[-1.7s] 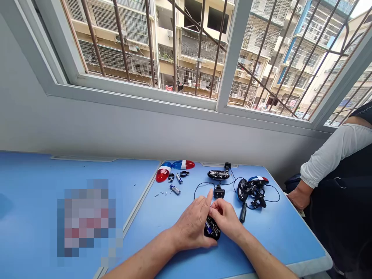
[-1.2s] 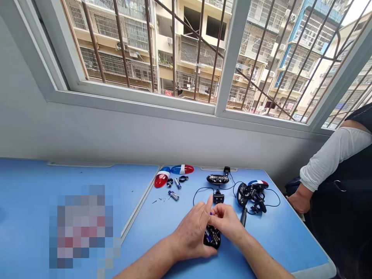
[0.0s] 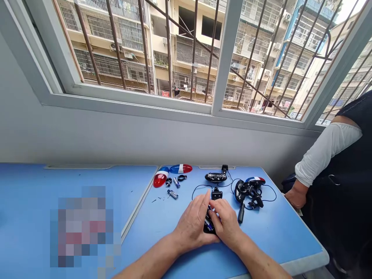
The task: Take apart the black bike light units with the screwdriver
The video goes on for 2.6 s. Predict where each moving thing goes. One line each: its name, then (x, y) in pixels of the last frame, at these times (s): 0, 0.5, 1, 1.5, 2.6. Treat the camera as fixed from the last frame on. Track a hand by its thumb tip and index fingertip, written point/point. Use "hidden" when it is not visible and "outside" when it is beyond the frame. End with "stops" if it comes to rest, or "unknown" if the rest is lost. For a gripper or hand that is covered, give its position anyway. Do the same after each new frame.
blue and silver battery: (210, 209) (210, 209) (213, 211) (214, 213) (205, 202)
left hand: (184, 233)/(179, 189) (184, 231)/(177, 190) (182, 227)/(181, 193) (175, 209)/(185, 203) (168, 201)/(173, 198)
right hand: (180, 208)/(173, 200) (181, 209)/(174, 203) (183, 209)/(177, 207) (184, 209)/(181, 206) (183, 210)/(182, 198)

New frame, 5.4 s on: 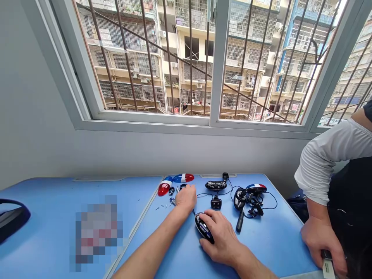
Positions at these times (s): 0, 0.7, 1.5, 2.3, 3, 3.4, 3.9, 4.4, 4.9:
left hand: (167, 191)/(165, 187) (170, 237)/(180, 211) (170, 234)/(178, 213) (170, 233)/(177, 208) (175, 248)/(178, 204) (171, 244)/(175, 199) (172, 258)/(177, 203) (162, 253)/(180, 210) (165, 241)/(173, 221)
right hand: (174, 241)/(166, 215) (180, 241)/(177, 214) (185, 232)/(182, 214) (182, 243)/(183, 224) (182, 236)/(181, 226) (183, 232)/(181, 235) (184, 240)/(179, 243) (181, 239)/(178, 207) (188, 232)/(185, 221)

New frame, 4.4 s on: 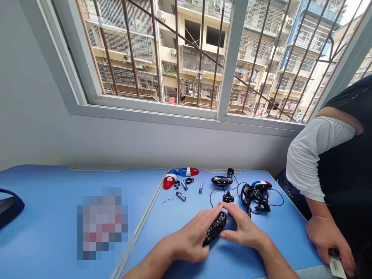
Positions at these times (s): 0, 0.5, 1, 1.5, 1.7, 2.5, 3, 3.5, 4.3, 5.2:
black bike light unit: (215, 228) (213, 218) (214, 220) (215, 219) (216, 220) (216, 219) (212, 221) (212, 223) (212, 227) (214, 228)
left hand: (171, 246)/(190, 205) (173, 234)/(180, 215) (175, 233)/(185, 215) (183, 238)/(185, 217) (180, 234)/(185, 217) (178, 234)/(185, 209) (178, 235)/(185, 202) (180, 240)/(186, 201) (184, 246)/(187, 201) (188, 247)/(192, 205)
right hand: (190, 233)/(186, 202) (195, 226)/(191, 216) (190, 235)/(183, 213) (188, 231)/(185, 213) (188, 231)/(185, 214) (187, 232)/(186, 214) (186, 224)/(183, 213) (185, 221)/(179, 213) (187, 219)/(177, 214) (188, 219)/(180, 220)

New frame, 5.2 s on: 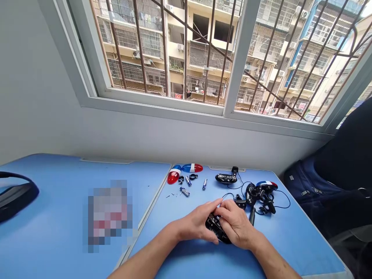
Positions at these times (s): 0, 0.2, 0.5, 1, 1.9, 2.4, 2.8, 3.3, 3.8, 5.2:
black bike light unit: (217, 229) (220, 231) (222, 231) (222, 232) (222, 233) (220, 230) (219, 228) (221, 228) (225, 228) (226, 230)
blue and silver battery: hidden hidden hidden hidden (222, 219) (222, 216) (221, 214) (221, 212) (225, 212) (223, 195)
left hand: (190, 245)/(195, 203) (191, 247)/(196, 201) (191, 248)/(197, 202) (189, 247)/(197, 209) (188, 249)/(195, 196) (188, 242)/(195, 193) (187, 240)/(194, 191) (190, 238)/(192, 191) (189, 239)/(193, 191) (195, 253)/(193, 220)
right hand: (191, 217)/(182, 217) (193, 215)/(184, 218) (192, 212)/(185, 218) (191, 211)/(185, 218) (193, 211)/(186, 217) (190, 219)/(186, 214) (190, 216)/(189, 215) (190, 214)/(191, 215) (188, 213)/(191, 215) (193, 193)/(193, 196)

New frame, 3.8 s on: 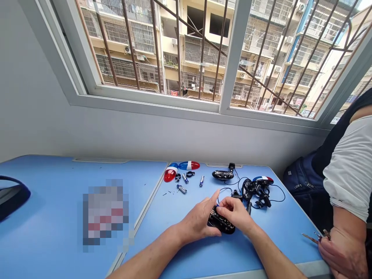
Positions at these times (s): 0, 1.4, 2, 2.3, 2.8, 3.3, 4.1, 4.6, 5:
black bike light unit: (221, 222) (221, 223) (216, 221) (216, 222) (218, 219) (218, 219) (211, 221) (210, 225) (206, 220)
blue and silver battery: (202, 181) (202, 181) (202, 181) (202, 181) (202, 181) (197, 181) (191, 186) stops
blue and silver battery: (220, 206) (218, 189) (191, 184) (190, 185) (189, 188) stops
left hand: (187, 233)/(190, 187) (192, 246)/(191, 215) (183, 230)/(191, 211) (181, 228)/(189, 212) (184, 231)/(187, 215) (183, 229)/(189, 213) (178, 222)/(184, 209) (172, 225)/(183, 212) (169, 227)/(185, 209)
right hand: (185, 208)/(188, 210) (190, 189)/(190, 192) (165, 179)/(166, 180) (161, 182)/(164, 182) (171, 180)/(175, 181) (163, 182)/(167, 182) (184, 205)/(180, 201) (190, 197)/(185, 196) (197, 192)/(192, 191)

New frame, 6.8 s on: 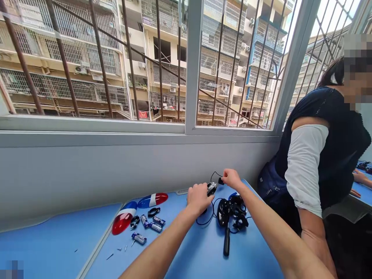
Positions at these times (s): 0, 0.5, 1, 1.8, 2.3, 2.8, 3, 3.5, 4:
black wired switch: (221, 181) hidden hidden (228, 185) stops
black bike light unit: (223, 212) (223, 212) (223, 212) (223, 212) (225, 216) (203, 243) (196, 254) (191, 251) (193, 249)
left hand: (180, 194)/(177, 191) (185, 192)/(182, 187) (184, 195)/(183, 188) (161, 224)/(170, 209) (152, 250)/(164, 241) (156, 264)/(161, 228) (155, 275)/(168, 237) (147, 269)/(159, 242) (154, 269)/(161, 233)

